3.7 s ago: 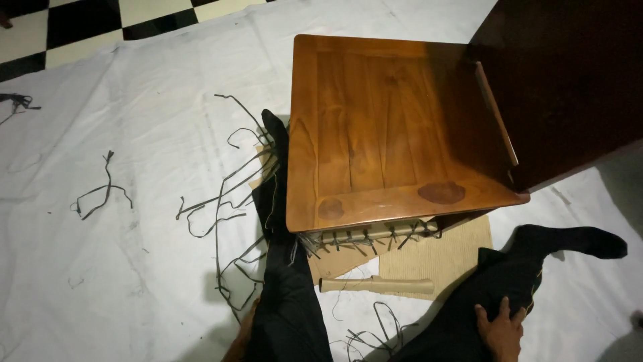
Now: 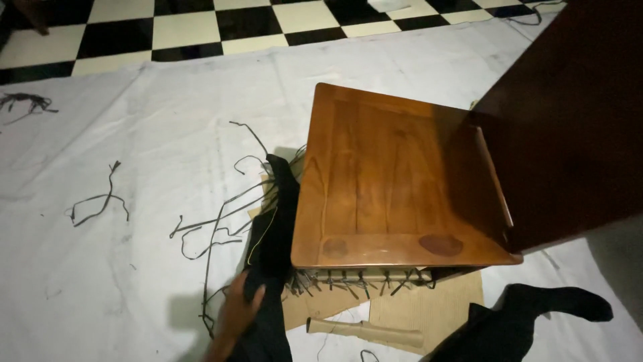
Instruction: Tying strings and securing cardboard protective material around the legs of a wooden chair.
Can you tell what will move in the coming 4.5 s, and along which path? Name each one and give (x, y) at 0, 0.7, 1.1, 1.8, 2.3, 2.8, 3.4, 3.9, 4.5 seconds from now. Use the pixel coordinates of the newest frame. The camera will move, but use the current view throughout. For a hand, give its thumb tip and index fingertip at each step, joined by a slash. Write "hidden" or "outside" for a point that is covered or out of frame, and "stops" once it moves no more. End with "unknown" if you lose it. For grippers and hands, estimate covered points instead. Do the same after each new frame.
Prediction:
short black string: (369, 354) (369, 354) (369, 354) (369, 354) (369, 354) (369, 354) outside outside outside
left hand: (267, 295)/(251, 272) (304, 301)/(291, 278) (304, 302)/(298, 282) (284, 287)/(272, 273) (262, 325)/(270, 315) outside (296, 342)/(265, 310) outside/(325, 353) outside

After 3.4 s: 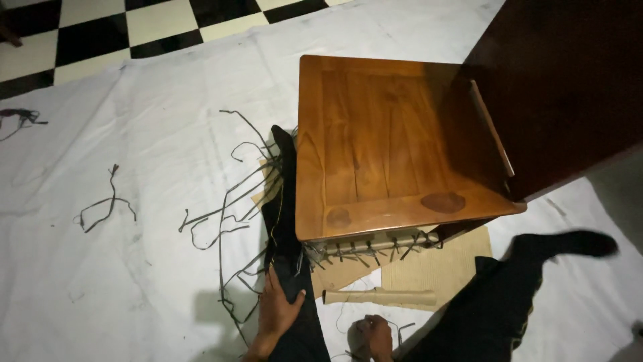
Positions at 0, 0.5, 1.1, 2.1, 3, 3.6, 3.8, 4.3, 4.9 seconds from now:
short black string: (387, 326) (384, 327) (364, 332) (366, 322) (359, 317) (353, 316) (349, 315) (344, 310) (339, 300)
left hand: (303, 292)/(270, 267) (334, 319)/(331, 301) (351, 341)/(350, 332) (340, 294)/(336, 288) (342, 297)/(337, 289) (344, 297)/(339, 288) (342, 288)/(338, 277) (261, 208)/(264, 198) (272, 192)/(264, 183)

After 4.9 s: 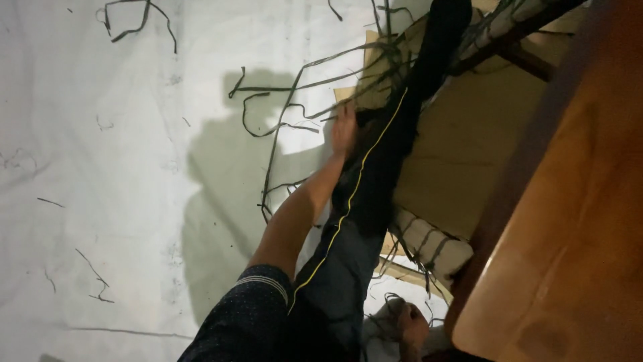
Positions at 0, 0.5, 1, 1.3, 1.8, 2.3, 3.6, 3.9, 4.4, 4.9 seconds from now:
flat cardboard strip: (366, 78) (366, 81) (316, 90) (316, 123) stops
short black string: (394, 299) (396, 299) (394, 294) (388, 301) (386, 291) (383, 289) (379, 296) stops
left hand: (352, 117)/(347, 101) (361, 122)/(353, 110) (329, 143)/(327, 142) (295, 183)/(293, 185) (293, 231)/(287, 218) (283, 267)/(270, 245) (274, 273)/(270, 256) (273, 274)/(269, 255) (276, 273)/(270, 254) (272, 252)/(265, 247)
right hand: (407, 304)/(404, 305) (409, 303)/(406, 305) (407, 302)/(404, 303) (391, 311)/(388, 312) (401, 307)/(397, 307) (392, 301)/(390, 297) (390, 306)/(386, 303) (390, 305)/(386, 303) (392, 308)/(387, 305) (388, 303)/(383, 301)

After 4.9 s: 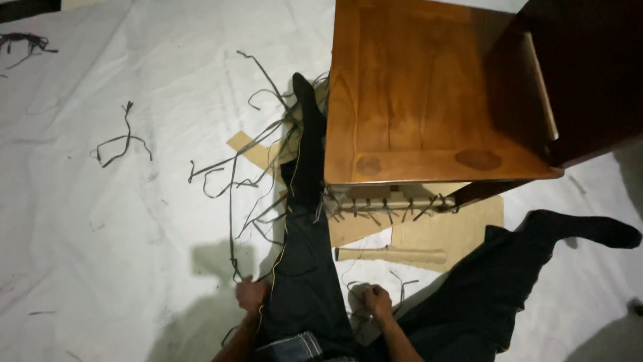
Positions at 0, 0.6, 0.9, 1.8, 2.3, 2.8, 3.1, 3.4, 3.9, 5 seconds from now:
folded cardboard sleeve: (391, 255) (391, 255) (391, 255) (395, 256) (384, 268) (377, 280) (377, 287) (375, 287) (366, 283) (363, 288)
left hand: (257, 274)/(250, 273) (327, 242)/(315, 219) (349, 254)/(347, 241) (357, 265)/(359, 257) (356, 297)/(350, 294) (353, 299)/(354, 301) (351, 309)/(352, 310) (348, 312)/(349, 314) (361, 278)/(357, 273) (363, 285)/(358, 281)
right hand: (367, 287)/(366, 291) (366, 284)/(363, 289) (366, 284)/(363, 288) (369, 286)/(367, 290) (364, 288)/(364, 291) (372, 285)/(381, 288) (380, 283)/(391, 285) (383, 283)/(390, 286) (370, 285)/(367, 287) (372, 288)/(368, 289)

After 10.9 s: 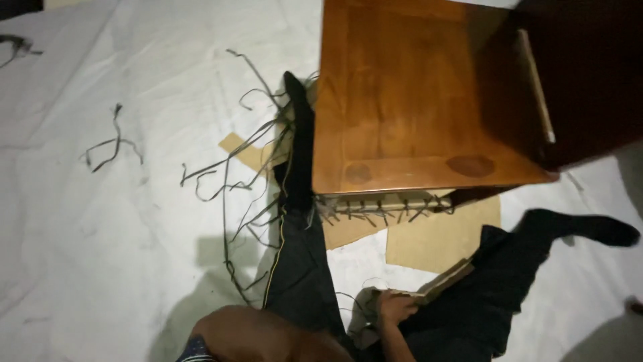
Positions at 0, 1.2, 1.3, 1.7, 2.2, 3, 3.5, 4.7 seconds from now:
folded cardboard sleeve: (424, 293) (404, 293) (406, 290) (406, 291) (392, 280) (397, 275) (408, 274) (357, 293)
long black string: (225, 213) (225, 213) (225, 213) (225, 213) (217, 207) (205, 212) (219, 259) (226, 212)
right hand: (388, 290)/(414, 297) (376, 283)/(391, 286) (377, 282)/(389, 286) (375, 279)/(391, 281) (369, 280)/(380, 278) (367, 279)/(373, 280) (372, 276)/(382, 274) (386, 185)/(384, 162)

